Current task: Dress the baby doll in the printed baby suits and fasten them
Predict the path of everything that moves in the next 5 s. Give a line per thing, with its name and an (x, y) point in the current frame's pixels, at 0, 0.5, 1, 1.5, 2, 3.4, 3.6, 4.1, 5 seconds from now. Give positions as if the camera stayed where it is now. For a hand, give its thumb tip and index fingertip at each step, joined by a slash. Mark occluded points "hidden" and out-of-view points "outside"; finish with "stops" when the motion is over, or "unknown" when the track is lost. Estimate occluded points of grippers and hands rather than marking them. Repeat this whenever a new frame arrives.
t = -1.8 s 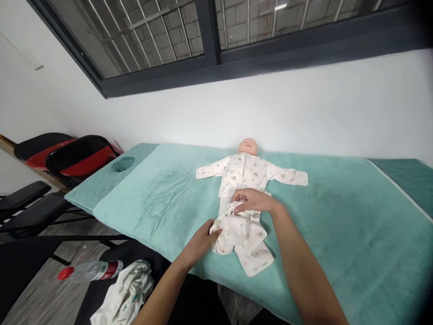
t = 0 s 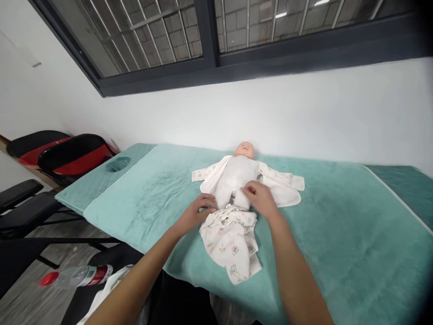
white printed baby pants: (231, 240) (231, 235) (235, 233) (233, 231) (235, 222) (236, 223) (236, 223) (238, 222) (239, 222)
left hand: (215, 210)/(217, 210) (217, 197)/(218, 191) (223, 201)/(219, 205) (221, 181)/(218, 185) (227, 169)/(223, 173) (217, 188)/(222, 185) (219, 186)/(224, 184) (225, 181)/(222, 180) (224, 183)/(224, 179)
right hand: (247, 186)/(250, 190) (229, 206)/(237, 207) (246, 189)/(246, 175) (246, 191)/(242, 181) (251, 171)/(253, 173) (251, 188)/(255, 188) (251, 191)/(253, 187) (252, 179)/(260, 179) (248, 182)/(248, 176)

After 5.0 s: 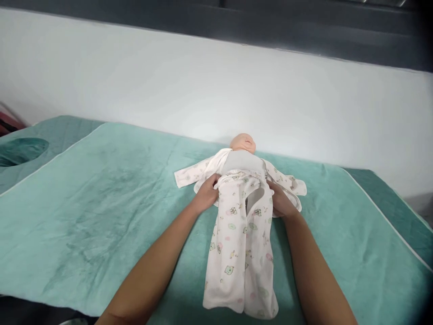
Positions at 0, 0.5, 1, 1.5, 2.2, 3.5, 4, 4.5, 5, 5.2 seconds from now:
white printed baby pants: (242, 241) (243, 242) (242, 239) (242, 238) (244, 233) (235, 230) (242, 229) stops
left hand: (221, 191)/(222, 186) (217, 186)/(223, 179) (227, 172)/(226, 177) (223, 169)/(222, 171) (224, 165)/(222, 166) (228, 174)/(228, 170) (230, 182)/(232, 178) (227, 182)/(229, 180) (219, 168)/(221, 163) (224, 164)/(227, 161)
right hand: (258, 193)/(253, 182) (263, 190)/(263, 176) (266, 183)/(260, 177) (265, 179)/(261, 177) (261, 170)/(261, 171) (258, 182)/(262, 181) (257, 183)/(258, 175) (254, 182)/(251, 178) (265, 170)/(263, 169) (261, 167)/(256, 165)

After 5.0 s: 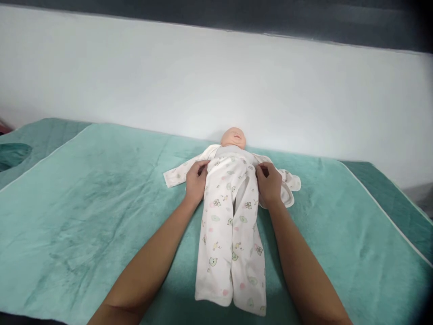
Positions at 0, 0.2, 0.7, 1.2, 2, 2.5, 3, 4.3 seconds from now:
left hand: (209, 168)/(212, 163) (214, 164)/(217, 160) (214, 164)/(213, 163) (207, 165)/(211, 164) (209, 168)/(211, 167) (204, 167)/(210, 161) (225, 169)/(229, 162) (226, 299)/(233, 283)
right hand: (258, 168)/(256, 167) (252, 165)/(248, 163) (232, 160)/(239, 160) (234, 151)/(236, 149) (250, 179)/(245, 175) (253, 169)/(256, 172) (251, 163)/(250, 164) (249, 289)/(253, 267)

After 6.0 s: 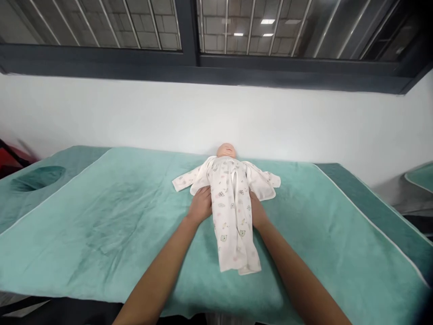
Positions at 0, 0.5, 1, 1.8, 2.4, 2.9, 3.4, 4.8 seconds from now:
white printed baby pants: (233, 214) (232, 210) (230, 211) (231, 218) (233, 220) (228, 228) stops
left hand: (215, 200)/(220, 195) (214, 201)/(220, 195) (214, 200)/(215, 198) (210, 203)/(210, 209) (209, 205)/(210, 209) (193, 196)/(194, 190) (197, 193)/(195, 191) (197, 189)/(199, 184)

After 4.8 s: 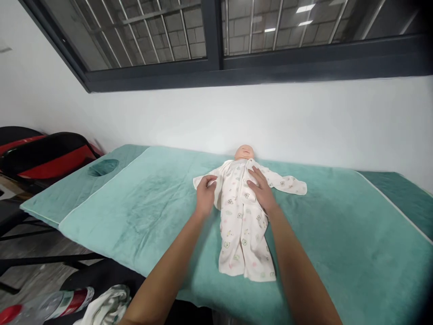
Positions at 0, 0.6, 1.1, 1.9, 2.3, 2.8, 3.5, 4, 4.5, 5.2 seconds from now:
white printed baby shirt: (242, 183) (244, 182) (242, 178) (235, 178) stops
left hand: (212, 185)/(215, 181) (240, 197)/(247, 195) (235, 170)/(238, 170) (237, 158)/(239, 159) (238, 159)/(241, 160) (239, 156)/(239, 157) (240, 157)/(240, 158) (240, 157)/(240, 161) (239, 159)/(241, 159) (240, 160)/(238, 156)
right hand: (247, 181)/(246, 170) (251, 179)/(247, 173) (252, 176)/(248, 170) (244, 160)/(248, 163) (248, 154)/(248, 159) (249, 156)/(248, 160) (243, 158)/(241, 161) (242, 161)/(240, 161) (241, 164)/(236, 164) (241, 160)/(245, 162)

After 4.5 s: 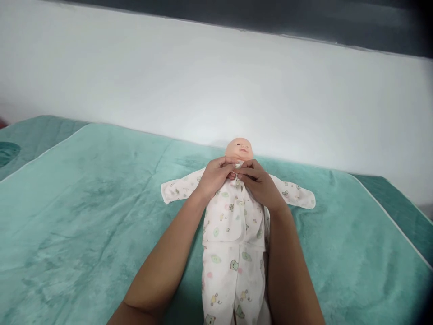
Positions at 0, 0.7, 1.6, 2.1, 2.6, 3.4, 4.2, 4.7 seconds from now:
left hand: (238, 166)/(240, 165) (238, 167)/(236, 159) (242, 178)/(239, 182) (245, 179)/(243, 183) (245, 178)/(244, 185) (242, 184)/(245, 178) (244, 180)/(243, 178) (244, 199)/(243, 206)
right hand: (241, 174)/(232, 173) (242, 168)/(246, 171) (251, 186)/(250, 184) (255, 186)/(248, 186) (251, 191)/(245, 188) (248, 189)/(250, 182) (251, 185)/(247, 182) (245, 206)/(260, 214)

